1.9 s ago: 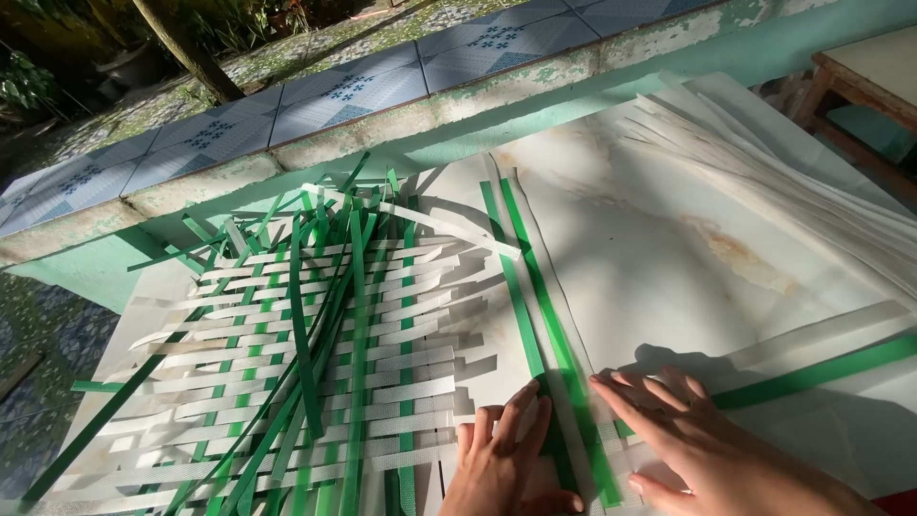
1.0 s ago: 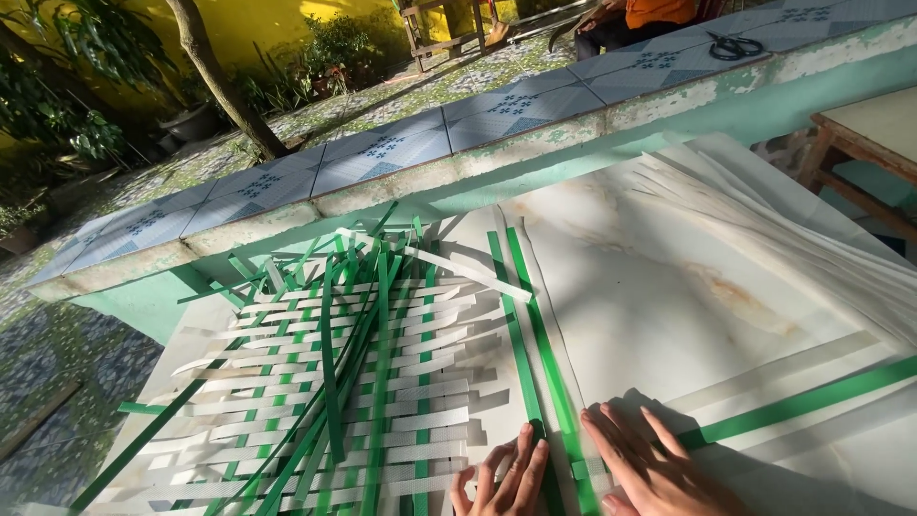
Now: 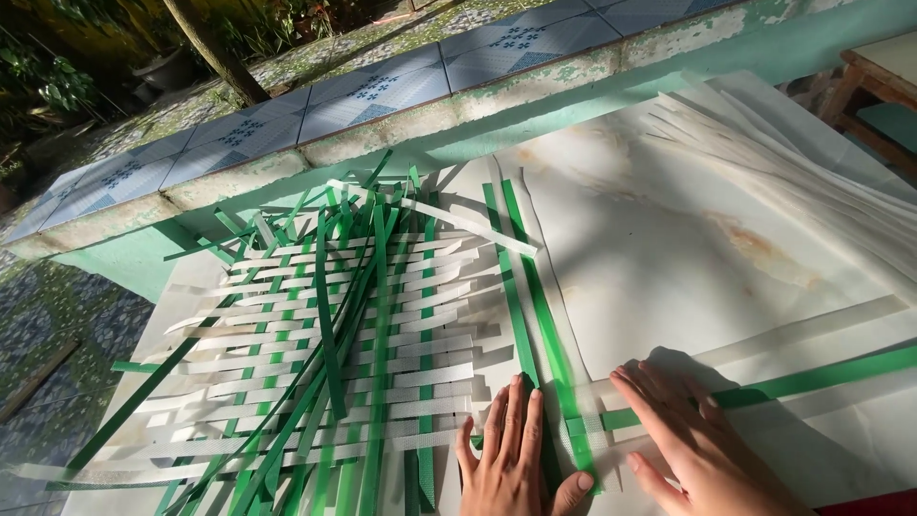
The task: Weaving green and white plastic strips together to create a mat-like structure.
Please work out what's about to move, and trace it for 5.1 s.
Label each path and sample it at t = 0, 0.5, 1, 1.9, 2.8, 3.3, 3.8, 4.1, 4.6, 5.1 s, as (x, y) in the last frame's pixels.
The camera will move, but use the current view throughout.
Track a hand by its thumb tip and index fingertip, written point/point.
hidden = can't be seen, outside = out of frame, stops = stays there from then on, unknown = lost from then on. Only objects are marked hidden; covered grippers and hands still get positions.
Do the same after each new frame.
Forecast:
translucent light green plastic strip: (380, 351) (380, 351) (380, 351) (380, 351) (380, 351) (389, 344) (522, 250) (728, 168) (713, 219) (629, 240)
translucent white plastic strip: (709, 358) (721, 388) (705, 385) (666, 392) (645, 381) stops
left hand: (593, 476)/(537, 389) (579, 466)/(541, 391) (544, 497)/(516, 404) (623, 486)/(538, 417) unknown
right hand: (635, 459)/(618, 382) (635, 470)/(621, 403) (645, 472)/(633, 396) (651, 468)/(627, 430) (359, 417)/(380, 392) (373, 388)/(384, 351) (545, 301)/(530, 310) (742, 217)/(698, 217) (712, 189)/(711, 175) (616, 239)/(632, 205)

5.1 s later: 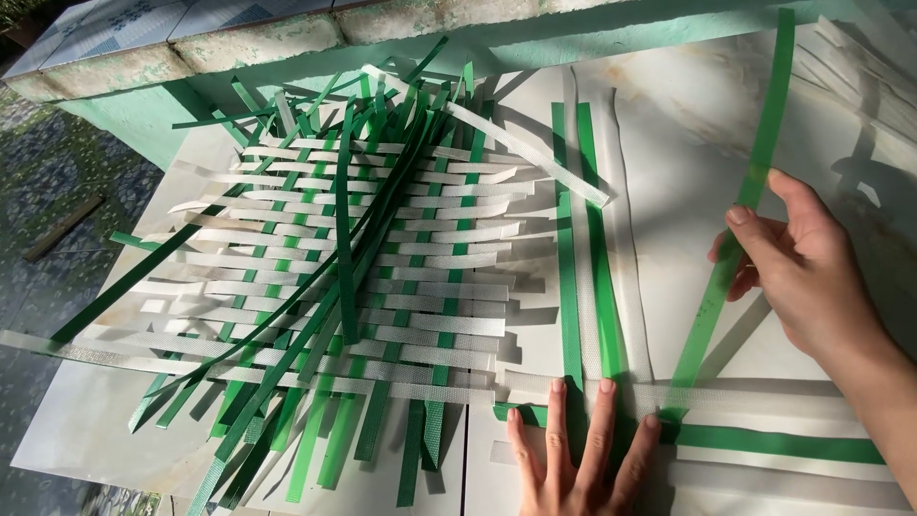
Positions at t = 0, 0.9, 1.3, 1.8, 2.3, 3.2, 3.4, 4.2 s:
translucent light green plastic strip: (745, 215) (763, 209) (710, 251) (715, 261) (723, 264) (699, 287) (682, 293) (655, 291)
left hand: (659, 446)/(653, 416) (657, 459)/(659, 416) (655, 459)/(659, 417) (637, 462)/(657, 420) (639, 469)/(656, 423) (640, 467)/(659, 423) (655, 462)/(659, 421) (697, 455)/(689, 429)
right hand: (735, 212)/(766, 169) (743, 281)/(744, 263) (706, 302)/(715, 252) (707, 310)/(724, 245) (713, 313)/(728, 251) (728, 503)/(705, 337) (712, 515)/(699, 338) (668, 481)/(667, 323)

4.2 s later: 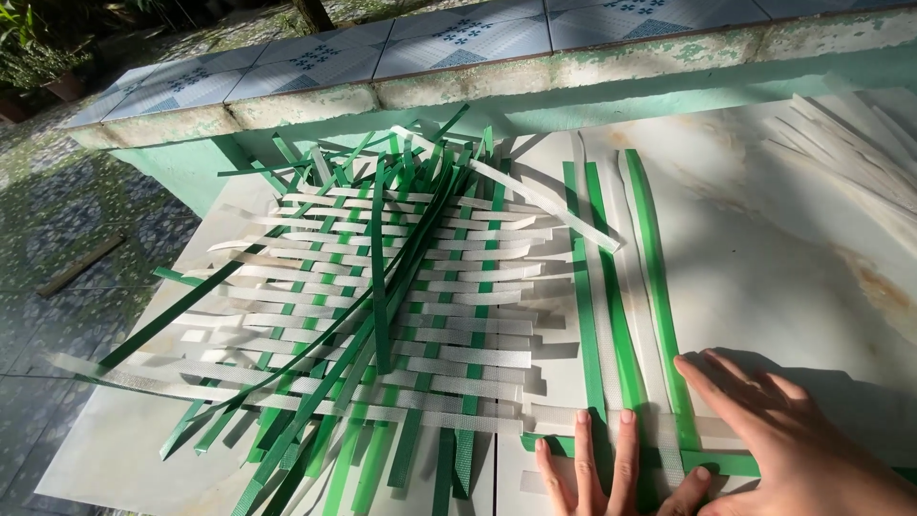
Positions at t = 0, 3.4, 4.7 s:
translucent light green plastic strip: (665, 330) (692, 311) (692, 311)
dark green plastic strip: (377, 264) hidden (844, 308)
left hand: (715, 483)/(706, 452) (720, 497)/(712, 455) (727, 499)/(708, 454)

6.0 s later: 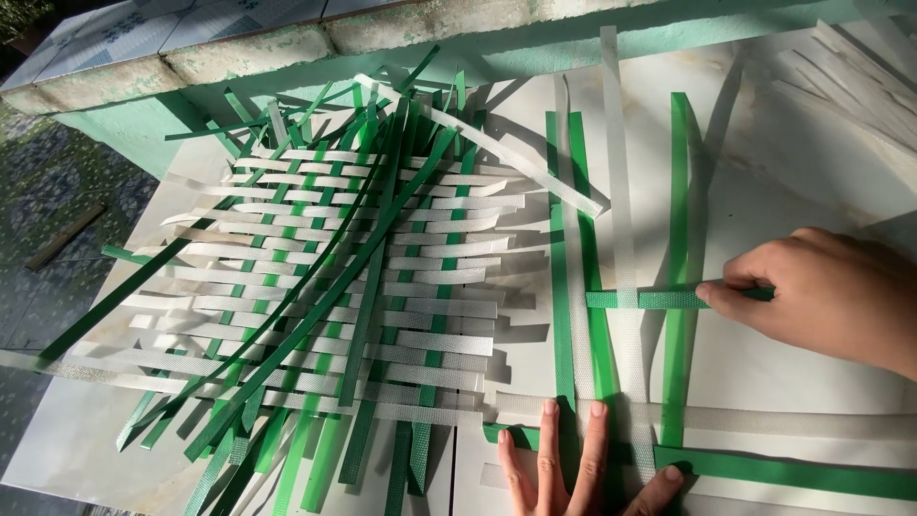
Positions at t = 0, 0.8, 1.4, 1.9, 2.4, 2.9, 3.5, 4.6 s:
dark green plastic strip: (759, 294) (734, 321) (693, 378) (683, 390) (702, 378) (698, 387) (738, 419) (732, 401)
left hand: (686, 486)/(674, 447) (679, 469)/(652, 428) (685, 481)/(672, 458) (681, 486)/(679, 466) (680, 504)/(680, 469) (677, 515)/(685, 475) outside/(649, 443) (614, 482)/(583, 388)
right hand: (706, 287)/(775, 321) (665, 316)/(704, 321) (676, 387)/(650, 358) (683, 399)/(651, 392) (717, 397)/(694, 375) (705, 402)/(677, 388) (694, 463)/(677, 392) (683, 467)/(687, 389)

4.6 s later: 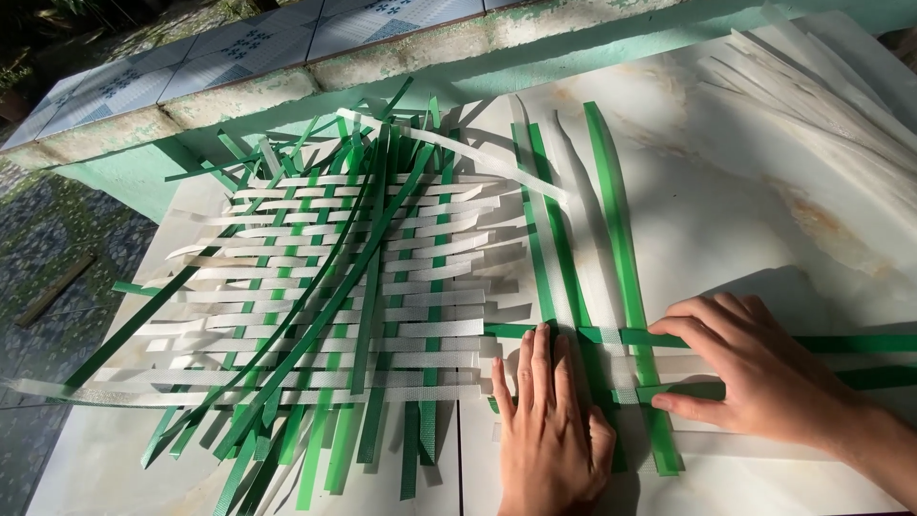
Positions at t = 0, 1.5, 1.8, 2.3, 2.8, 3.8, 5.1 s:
dark green plastic strip: (688, 340) (698, 357) (691, 357) (689, 360) (686, 359) (694, 357) (694, 369)
left hand: (597, 417)/(564, 343) (603, 396)/(591, 344) (598, 393)/(581, 346) (561, 439)/(564, 361) (595, 476)/(566, 348) (558, 461)/(561, 386) (595, 495)/(572, 401)
right hand: (656, 402)/(651, 336) (689, 441)/(649, 364) (681, 450)/(652, 365) (680, 443)/(649, 366) (681, 443)/(650, 364) (692, 449)/(670, 390) (699, 480)/(683, 418)

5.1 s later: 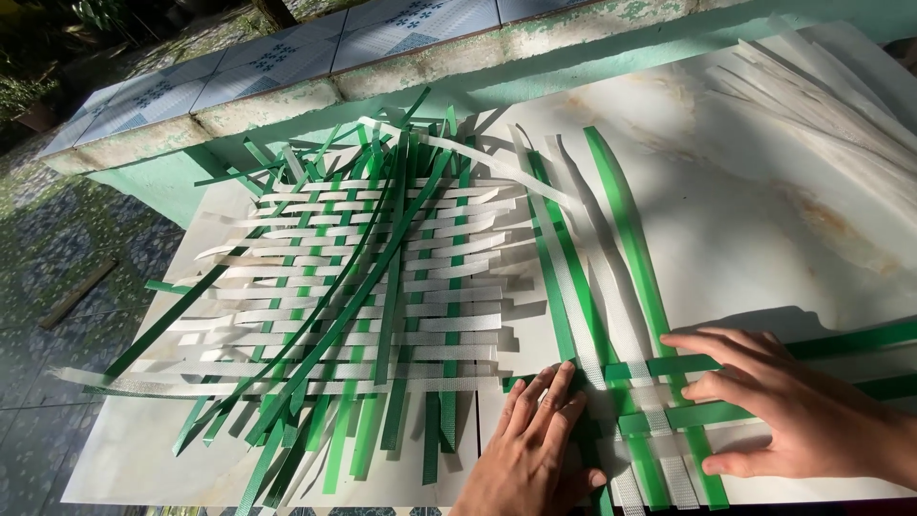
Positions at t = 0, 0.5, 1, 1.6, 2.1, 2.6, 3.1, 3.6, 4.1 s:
dark green plastic strip: (702, 361) (695, 341) (695, 318) (696, 306) (692, 305) (692, 307) (693, 308) (693, 312) (700, 313)
left hand: (607, 477)/(584, 391) (596, 440)/(580, 365) (586, 404)/(588, 321) (580, 361)/(588, 301) (556, 330)/(582, 293) (558, 364)/(586, 300) (572, 381)/(592, 304) (584, 392)/(582, 275) (589, 389)/(577, 286)
right hand: (708, 469)/(692, 409) (691, 433)/(664, 373) (692, 404)/(675, 349) (695, 375)/(668, 338) (695, 371)/(669, 335) (693, 375)/(666, 335) (685, 400)/(657, 311) (668, 398)/(653, 298) (669, 396)/(647, 319)

